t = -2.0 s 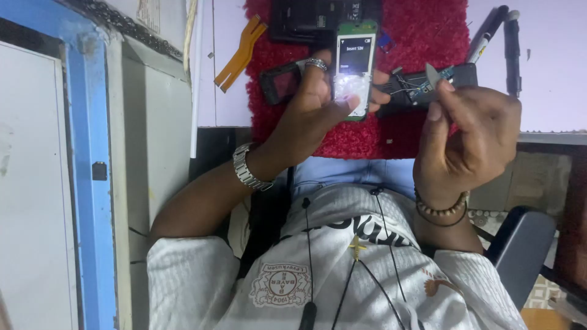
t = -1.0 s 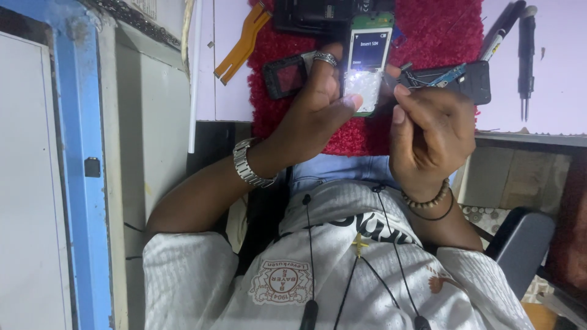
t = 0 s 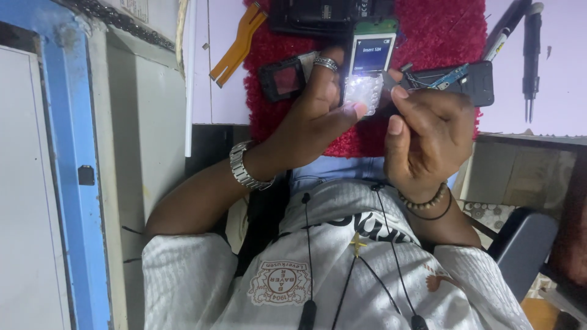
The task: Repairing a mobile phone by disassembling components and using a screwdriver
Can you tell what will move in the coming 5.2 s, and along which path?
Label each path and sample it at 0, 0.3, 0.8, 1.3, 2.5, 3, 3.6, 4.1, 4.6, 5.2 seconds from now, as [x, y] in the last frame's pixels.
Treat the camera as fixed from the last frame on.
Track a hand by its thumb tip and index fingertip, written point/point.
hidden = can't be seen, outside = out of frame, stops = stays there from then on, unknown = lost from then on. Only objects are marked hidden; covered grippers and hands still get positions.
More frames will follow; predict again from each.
mobile phone body with green circuit board: [370, 68] [351, 66] [359, 76] [373, 89] [370, 83] [354, 80] [319, 80] [338, 78] [341, 80] [347, 85]
orange phone battery: hidden hidden hidden hidden hidden hidden [321, 97] [334, 96] [335, 101] [335, 110]
small metal blade: [389, 83] [397, 85] [397, 87] [398, 91] [388, 90] [383, 95] [382, 146] [379, 96] [347, 89] [350, 90]
left hand: [367, 108]/[373, 56] [365, 95]/[356, 53] [381, 114]/[356, 56] [389, 130]/[369, 67] [386, 130]/[369, 56] [373, 126]/[360, 51] [292, 66]/[377, 44] [299, 53]/[391, 43] [305, 56]/[395, 52] [319, 67]/[356, 118]
right hand: [400, 117]/[399, 92] [408, 121]/[406, 98] [410, 121]/[409, 97] [407, 119]/[405, 94] [402, 116]/[399, 89] [392, 122]/[398, 107] [407, 121]/[400, 123] [377, 100]/[412, 102] [359, 99]/[371, 118] [369, 92]/[387, 89]

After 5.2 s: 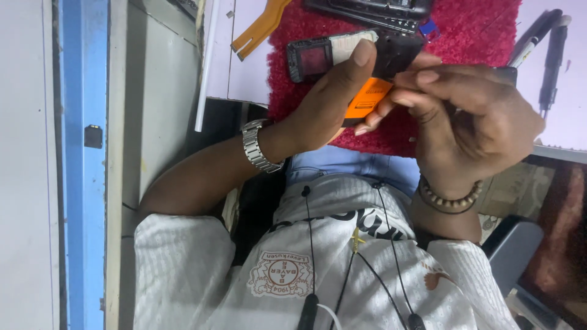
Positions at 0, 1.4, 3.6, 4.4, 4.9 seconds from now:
orange phone battery: [369, 98] [371, 98] hidden hidden outside
left hand: [364, 50]/[384, 109] [367, 45]/[437, 62] [362, 34]/[430, 42] [368, 44]/[429, 50] [397, 84]/[419, 54]
right hand: [408, 83]/[425, 81] [525, 29]/[518, 26] unknown

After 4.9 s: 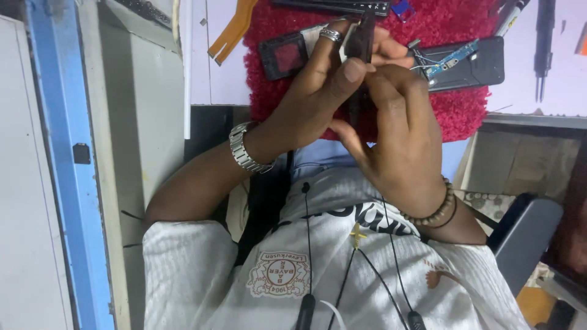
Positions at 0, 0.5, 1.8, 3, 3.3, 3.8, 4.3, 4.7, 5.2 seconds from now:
mobile phone body with green circuit board: [360, 60] [371, 63] [409, 202] [327, 45] [310, 44] [312, 54] [311, 48] [317, 54] [314, 47]
black phone front cover with keypad: [295, 52] [295, 52] [295, 52] [375, 44] [325, 51] [303, 58] [289, 57] [291, 66] hidden
left hand: [357, 71]/[385, 37] [375, 76]/[376, 30] [398, 216]/[432, 189] [313, 48]/[318, 31] [299, 52]/[317, 52] [306, 57]/[340, 26] [252, 23]/outside [257, 26]/outside [274, 37]/outside
right hand: [332, 119]/[372, 71] [366, 117]/[399, 44] [463, 61]/[477, 49] [412, 76]/[421, 63] [368, 75]/[371, 62] [339, 88]/[360, 59] [307, 108]/[333, 65] [321, 107]/[333, 72] [311, 101]/[322, 70]

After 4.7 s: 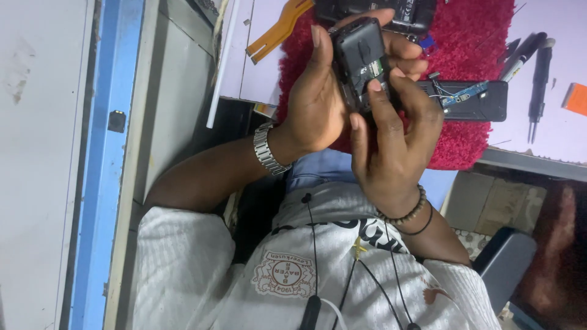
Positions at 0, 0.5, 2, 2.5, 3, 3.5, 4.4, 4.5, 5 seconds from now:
mobile phone body with green circuit board: [363, 66] [360, 60] [431, 109] [441, 96] [420, 97] [420, 83] [416, 92] [400, 102] [350, 79]
black phone front cover with keypad: [344, 72] hidden [432, 107] [443, 89] [421, 92] [425, 65] [427, 73] hidden hidden
left hand: [315, 33]/[388, 17] [330, 45]/[390, 17] [392, 102]/[403, 104] [418, 118]/[433, 65] [402, 94]/[404, 76] [391, 65]/[390, 52] [405, 107]/[408, 49] [397, 129]/[411, 44] [314, 88]/[356, 20]
right hand: [357, 114]/[374, 84] [347, 108]/[364, 80] [457, 137]/[488, 109] [471, 94]/[477, 87] [442, 106]/[458, 87] [429, 114]/[464, 71] [457, 116]/[460, 92] [430, 132]/[431, 111] [370, 144]/[378, 145]

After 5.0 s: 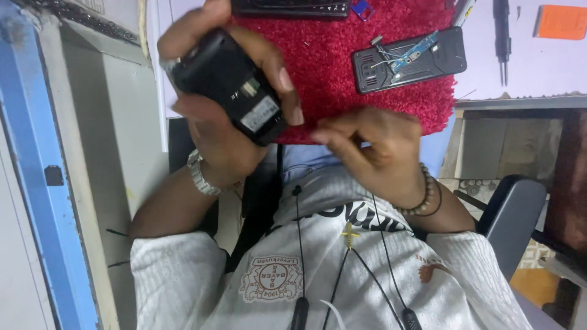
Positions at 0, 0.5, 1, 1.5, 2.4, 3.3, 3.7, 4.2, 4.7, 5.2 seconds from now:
mobile phone body with green circuit board: [233, 88] [237, 64] [261, 69] [278, 80] [283, 79] [290, 75] [291, 75] [290, 72] [283, 79] [291, 80]
black precision screwdriver: [502, 32] [502, 32] [502, 32] [502, 32] [502, 32] [502, 32] [502, 32] [502, 32] [502, 32] [516, 61]
left hand: [189, 109]/[217, 23] [168, 39]/[269, 58] [198, 37]/[306, 58] [230, 28]/[310, 21] [241, 27]/[313, 21] [244, 18]/[326, 14] [248, 18]/[325, 14] [252, 17]/[321, 19] [245, 21]/[310, 29] [247, 32]/[322, 25]
right hand: [320, 137]/[330, 136] [361, 62]/[370, 60] [322, 57]/[332, 53] [365, 54]/[379, 55] [311, 80]/[320, 69] [345, 55]/[348, 48] [343, 77]/[325, 82] outside outside [560, 63]/[511, 75]

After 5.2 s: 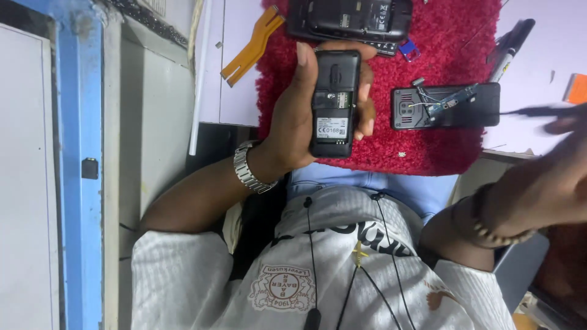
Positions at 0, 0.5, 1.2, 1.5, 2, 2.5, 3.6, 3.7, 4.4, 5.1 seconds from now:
mobile phone body with green circuit board: [335, 104] [344, 102] [346, 102] [346, 103] [348, 106] [348, 101] [332, 95] [344, 99] [252, 77] [271, 76]
black precision screwdriver: [550, 112] [479, 139] [475, 136] [466, 138] [409, 137] [426, 134] [378, 137] [373, 137] [497, 178] [493, 175]
left hand: [302, 55]/[372, 56] [316, 48]/[383, 52] [318, 47]/[387, 50] [319, 49]/[387, 52] [329, 71]/[387, 58] [326, 56]/[387, 53] [310, 52]/[361, 45] [325, 56]/[371, 52] [182, 28]/[281, 67] [230, 26]/[287, 91]
right hand: outside/[542, 123] [480, 141]/[500, 99] [487, 135]/[503, 118] [482, 142]/[582, 153] [445, 144]/[479, 180] [393, 136]/[442, 137] [358, 136]/[372, 111] [343, 153]/[382, 149] [582, 186]/[505, 176] [554, 156]/[484, 165]

